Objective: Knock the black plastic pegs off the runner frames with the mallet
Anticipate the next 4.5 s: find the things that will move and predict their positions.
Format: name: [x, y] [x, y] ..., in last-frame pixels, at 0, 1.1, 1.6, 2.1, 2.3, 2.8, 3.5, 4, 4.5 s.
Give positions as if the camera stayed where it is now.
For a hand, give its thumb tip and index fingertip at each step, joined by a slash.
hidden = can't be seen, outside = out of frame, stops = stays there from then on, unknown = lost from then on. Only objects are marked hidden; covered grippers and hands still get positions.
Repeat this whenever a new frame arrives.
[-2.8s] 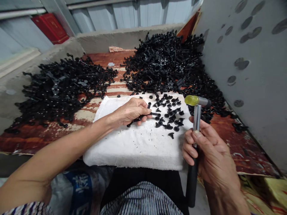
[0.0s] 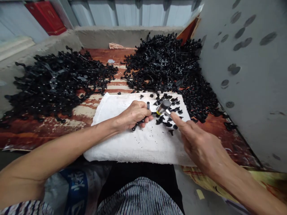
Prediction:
mallet with yellow tip and black handle: [177, 123] [198, 145] [197, 145] [195, 143] [195, 134] [182, 127] [183, 127] [184, 138] [187, 148]
black plastic runner frame: [145, 116] [155, 125] [156, 126] [155, 126] [155, 126] [155, 126] [154, 126] [165, 143] [155, 127]
left hand: [150, 115]/[148, 113] [158, 127]/[153, 127] [160, 128]/[155, 128] [158, 127]/[153, 128] [157, 127]/[152, 128] [159, 129]/[150, 129] [159, 129]/[150, 130] [164, 142]/[160, 149] [170, 137]/[160, 136]
right hand: [189, 132]/[175, 111] [196, 140]/[191, 123] [196, 140]/[192, 123] [193, 141]/[187, 124] [193, 138]/[187, 118] [193, 139]/[182, 118] [192, 140]/[178, 119] [170, 134]/[172, 135] [175, 140]/[177, 143]

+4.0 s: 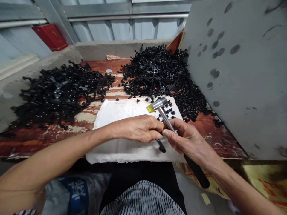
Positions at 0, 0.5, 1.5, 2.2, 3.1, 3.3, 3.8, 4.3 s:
mallet with yellow tip and black handle: [174, 133] [176, 141] [193, 143] [192, 142] [180, 123] [178, 119] [177, 127] [185, 128]
black plastic runner frame: [159, 139] [149, 125] [155, 120] [155, 120] [154, 119] [154, 119] [157, 132] [154, 115]
left hand: [158, 138]/[154, 144] [160, 132]/[154, 134] [158, 112]/[156, 118] [158, 112]/[156, 117] [158, 114]/[155, 118] [157, 113]/[154, 118] [166, 127]/[158, 128] [159, 114]/[155, 115]
right hand: [162, 130]/[164, 132] [165, 134]/[169, 139] [185, 130]/[185, 135] [185, 130]/[184, 135] unknown

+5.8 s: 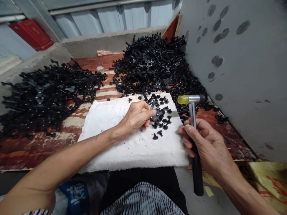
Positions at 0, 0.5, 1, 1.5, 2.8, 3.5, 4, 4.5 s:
mallet with yellow tip and black handle: [194, 136] [195, 135] [194, 135] [192, 135] [204, 119] [198, 125] stops
black plastic runner frame: [153, 112] [152, 110] [150, 110] [149, 111] [149, 111] [135, 96] hidden hidden
left hand: [154, 110]/[150, 110] [152, 108]/[149, 108] [152, 107]/[149, 107] [153, 108]/[150, 109] [152, 111]/[150, 110] [131, 93]/[129, 91] [103, 82]/[107, 77] [109, 68]/[112, 56]
right hand: [184, 124]/[186, 125] [184, 124]/[187, 125] [184, 124]/[187, 125] [183, 124]/[182, 124] [189, 125]/[184, 101] [196, 118]/[196, 102] unknown

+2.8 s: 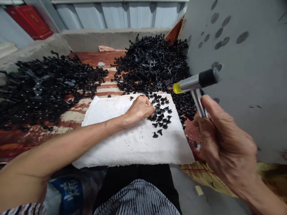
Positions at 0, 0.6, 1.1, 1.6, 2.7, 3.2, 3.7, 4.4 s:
mallet with yellow tip and black handle: [204, 119] [198, 125] [197, 125] [196, 126] [213, 140] [211, 138] [210, 137] [207, 137]
black plastic runner frame: [150, 109] [138, 94] hidden hidden hidden hidden hidden hidden
black plastic runner frame: hidden hidden hidden hidden [196, 129] [190, 129] [155, 116] [156, 118]
left hand: [153, 110]/[152, 109] [134, 91]/[132, 88] [105, 78]/[109, 74] [113, 65]/[117, 53] [201, 122]/[188, 124] [194, 123]/[193, 124] [163, 112]/[158, 111] [163, 117]/[155, 116]
right hand: [189, 124]/[186, 101] [197, 118]/[197, 103] unknown

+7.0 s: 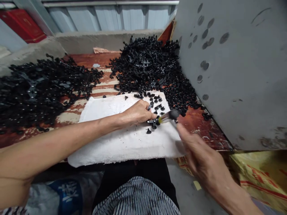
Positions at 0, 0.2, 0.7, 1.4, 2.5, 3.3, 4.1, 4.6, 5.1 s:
mallet with yellow tip and black handle: [182, 133] [197, 140] [194, 140] [194, 141] [177, 125] [197, 138] [195, 136] stops
black plastic runner frame: [151, 118] [151, 115] [154, 109] [154, 110] [151, 111] [150, 111] [147, 109] stops
left hand: [155, 117]/[150, 116] [155, 113]/[148, 111] [155, 108]/[151, 105] [154, 108]/[150, 105] [154, 108]/[151, 106] [154, 105]/[151, 109] [151, 106]/[142, 108] stops
right hand: [185, 143]/[176, 123] [191, 139]/[187, 120] [191, 137]/[192, 120] [190, 138]/[192, 121] [187, 135]/[180, 113] [192, 125]/[190, 114] [190, 127]/[187, 115] stops

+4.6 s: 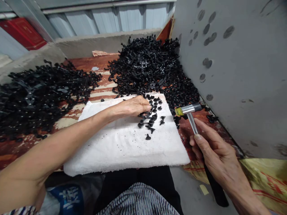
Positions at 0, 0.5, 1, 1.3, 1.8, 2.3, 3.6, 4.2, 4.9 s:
mallet with yellow tip and black handle: [200, 142] [199, 142] [188, 128] [175, 116] [188, 115] [178, 115] [186, 122] [184, 126] [183, 125]
right hand: [195, 134]/[190, 119] [194, 134]/[190, 119] [186, 130]/[180, 112] [180, 121]/[168, 103] [184, 120]/[176, 99] [181, 120]/[170, 102] [182, 125]/[181, 106] [181, 127]/[179, 109] [180, 127]/[178, 109]

